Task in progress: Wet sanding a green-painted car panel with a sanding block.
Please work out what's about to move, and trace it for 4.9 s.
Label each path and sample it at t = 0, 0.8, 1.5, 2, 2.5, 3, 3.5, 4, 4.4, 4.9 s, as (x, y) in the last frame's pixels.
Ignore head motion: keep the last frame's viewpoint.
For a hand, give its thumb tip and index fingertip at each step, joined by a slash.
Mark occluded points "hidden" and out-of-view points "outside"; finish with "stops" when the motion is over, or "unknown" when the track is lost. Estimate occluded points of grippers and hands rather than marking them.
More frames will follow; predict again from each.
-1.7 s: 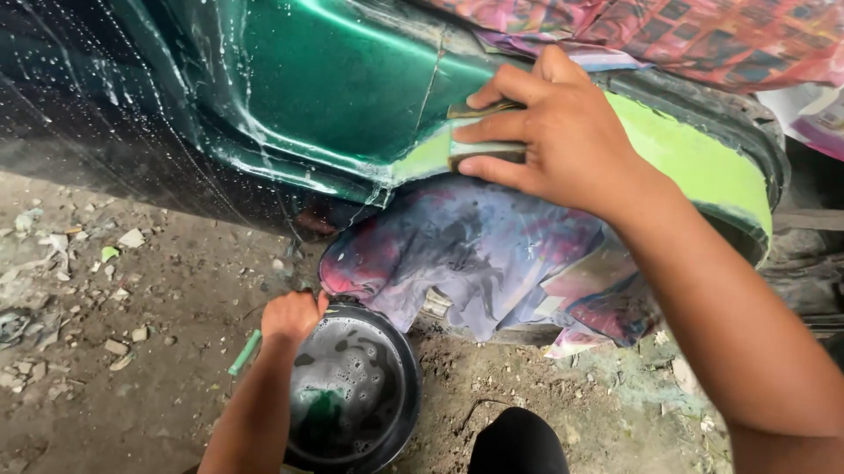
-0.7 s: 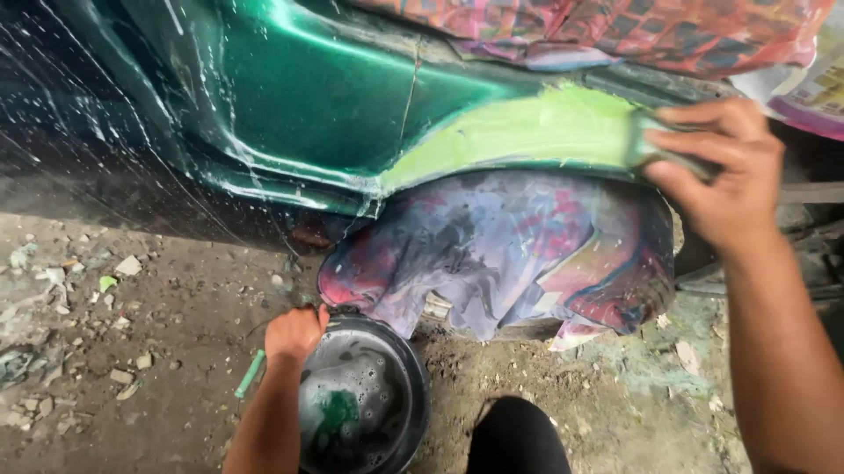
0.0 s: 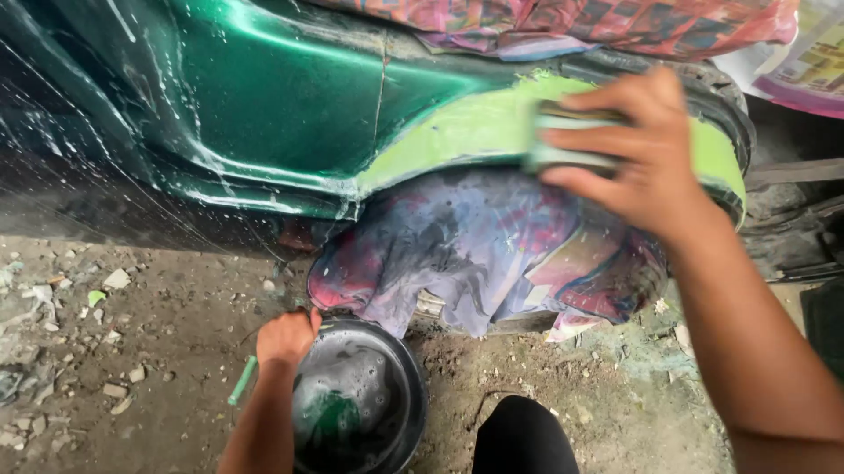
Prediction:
sanding block wrapped in sandpaper: (578, 140) (595, 149) (567, 135) (639, 136) (615, 109) (617, 114) (416, 149) (385, 161) (348, 179) (376, 164)
right hand: (547, 181)/(553, 136) (547, 187)/(553, 145) (531, 168)/(545, 130) (608, 160)/(614, 123) (586, 134)/(584, 102) (593, 139)/(587, 106) (405, 189)/(388, 161) (378, 194)/(364, 176) (358, 203)/(344, 184) (372, 190)/(358, 171)

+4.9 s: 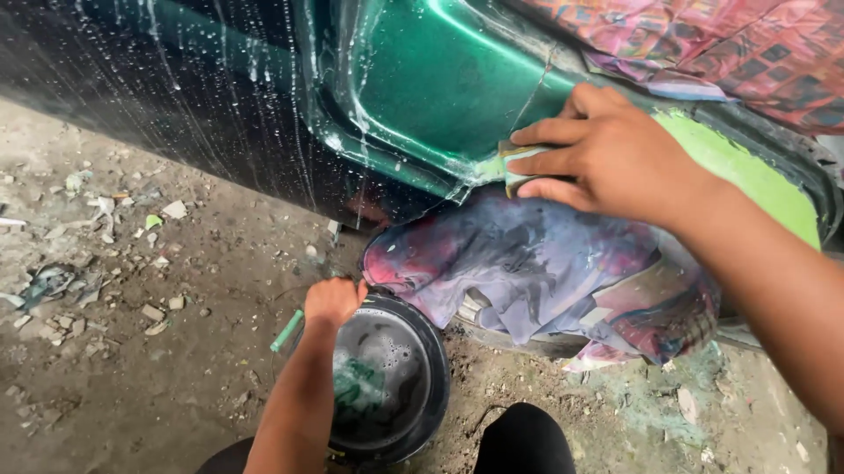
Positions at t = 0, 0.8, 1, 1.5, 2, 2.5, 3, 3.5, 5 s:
sanding block wrapped in sandpaper: (535, 165) (509, 170) (516, 168) (528, 170) (504, 167) (492, 175) (761, 173) (764, 182) (771, 207)
left hand: (361, 282)/(342, 300) (363, 283)/(345, 299) (362, 284)/(343, 300) (362, 284)/(343, 300) (358, 281)/(339, 299) (358, 280)/(340, 295) (465, 297)/(455, 293) (527, 212)/(544, 158) (482, 119)/(504, 71)
right hand: (523, 188)/(512, 166) (502, 193)/(495, 172) (510, 193)/(504, 170) (512, 201)/(503, 178) (499, 190)/(495, 168) (485, 200)/(482, 179) (753, 190)/(754, 164) (750, 196)/(755, 170) (711, 219)/(726, 182)

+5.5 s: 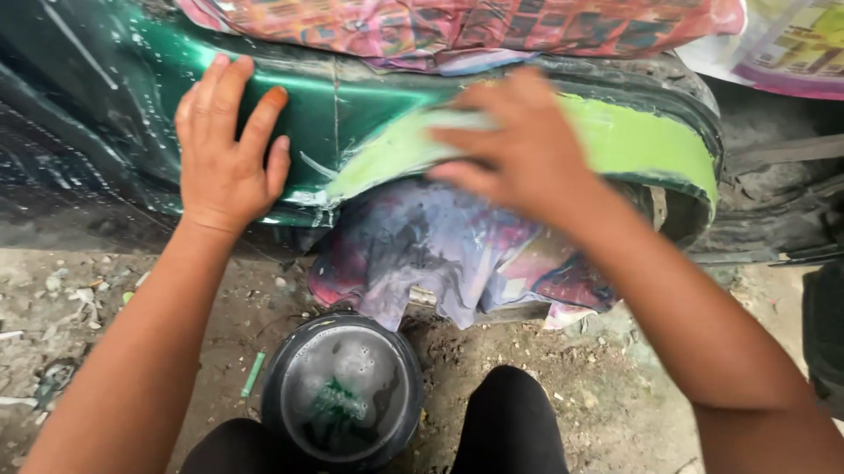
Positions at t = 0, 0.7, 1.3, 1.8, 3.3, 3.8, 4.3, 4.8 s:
sanding block wrapped in sandpaper: (464, 141) (615, 142) (555, 128) (590, 134) (562, 141) (573, 138) (573, 128) (587, 117)
left hand: (285, 133)/(279, 87) (282, 134)/(274, 88) (280, 134)/(272, 88) (282, 136)/(275, 88) (272, 138)/(265, 87) stops
right hand: (442, 175)/(437, 133) (574, 156)/(570, 124) (521, 148)/(521, 112) (552, 160)/(553, 123) (521, 163)/(520, 119) (530, 161)/(530, 118) (527, 146)/(530, 106) (545, 148)/(542, 102)

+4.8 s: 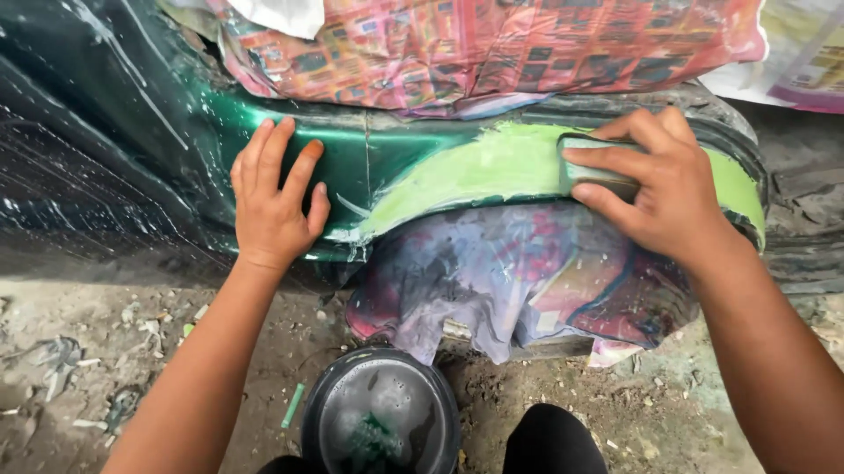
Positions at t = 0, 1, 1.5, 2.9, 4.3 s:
sanding block wrapped in sandpaper: (600, 166) (587, 172) (369, 384) (530, 166) (526, 174)
right hand: (562, 193)/(557, 153) (549, 196)/(546, 156) (353, 405)/(352, 381) (507, 195)/(502, 159) (498, 185)/(508, 159)

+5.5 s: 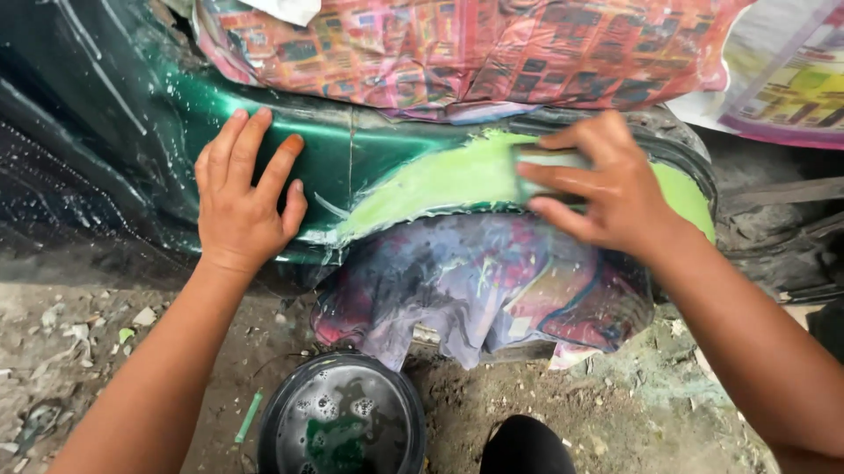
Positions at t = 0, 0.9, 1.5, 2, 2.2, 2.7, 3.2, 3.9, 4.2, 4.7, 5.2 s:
sanding block wrapped in sandpaper: (553, 176) (546, 189) (484, 187) (549, 173) (471, 179) (526, 194) (519, 192) (532, 196) (524, 191) stops
right hand: (517, 201)/(510, 170) (504, 224)/(504, 185) (453, 218)/(451, 183) (503, 204)/(507, 169) (447, 215)/(446, 179) (488, 220)/(490, 184) (484, 219)/(482, 185) (498, 220)/(496, 189) (493, 214)/(489, 184) (493, 210)/(491, 180) (490, 207)/(491, 177)

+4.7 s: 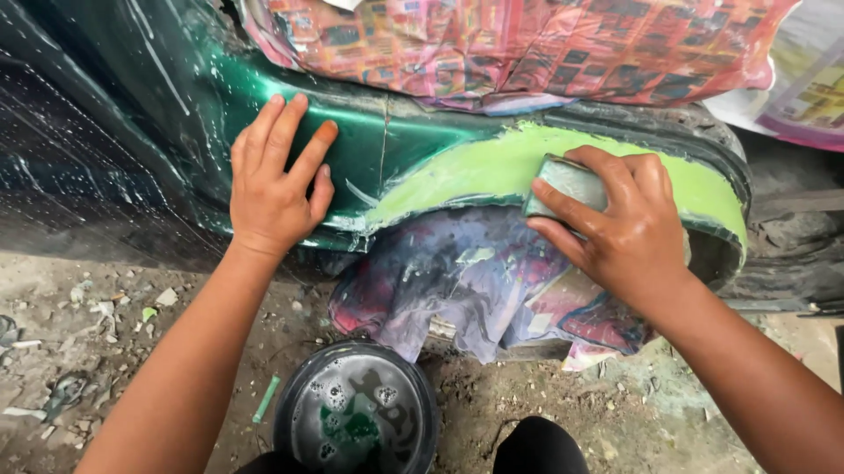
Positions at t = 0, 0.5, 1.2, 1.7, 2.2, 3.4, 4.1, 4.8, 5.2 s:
sanding block wrapped in sandpaper: (567, 191) (568, 189) (563, 174) (556, 195) (518, 186) (495, 195) (377, 221) (574, 162) (552, 162)
left hand: (327, 162)/(333, 121) (325, 164)/(332, 122) (324, 162)/(331, 122) (325, 163)/(332, 123) (324, 162)/(331, 122) (317, 159)/(324, 122) (307, 155)/(325, 122) (310, 158)/(330, 118) (309, 162)/(330, 120)
right hand: (533, 211)/(535, 181) (530, 209)/(536, 179) (528, 197)/(535, 168) (526, 207)/(532, 177) (493, 213)/(492, 182) (463, 223)/(454, 195) (377, 244)/(373, 220) (551, 189)/(541, 156) (526, 186)/(519, 158)

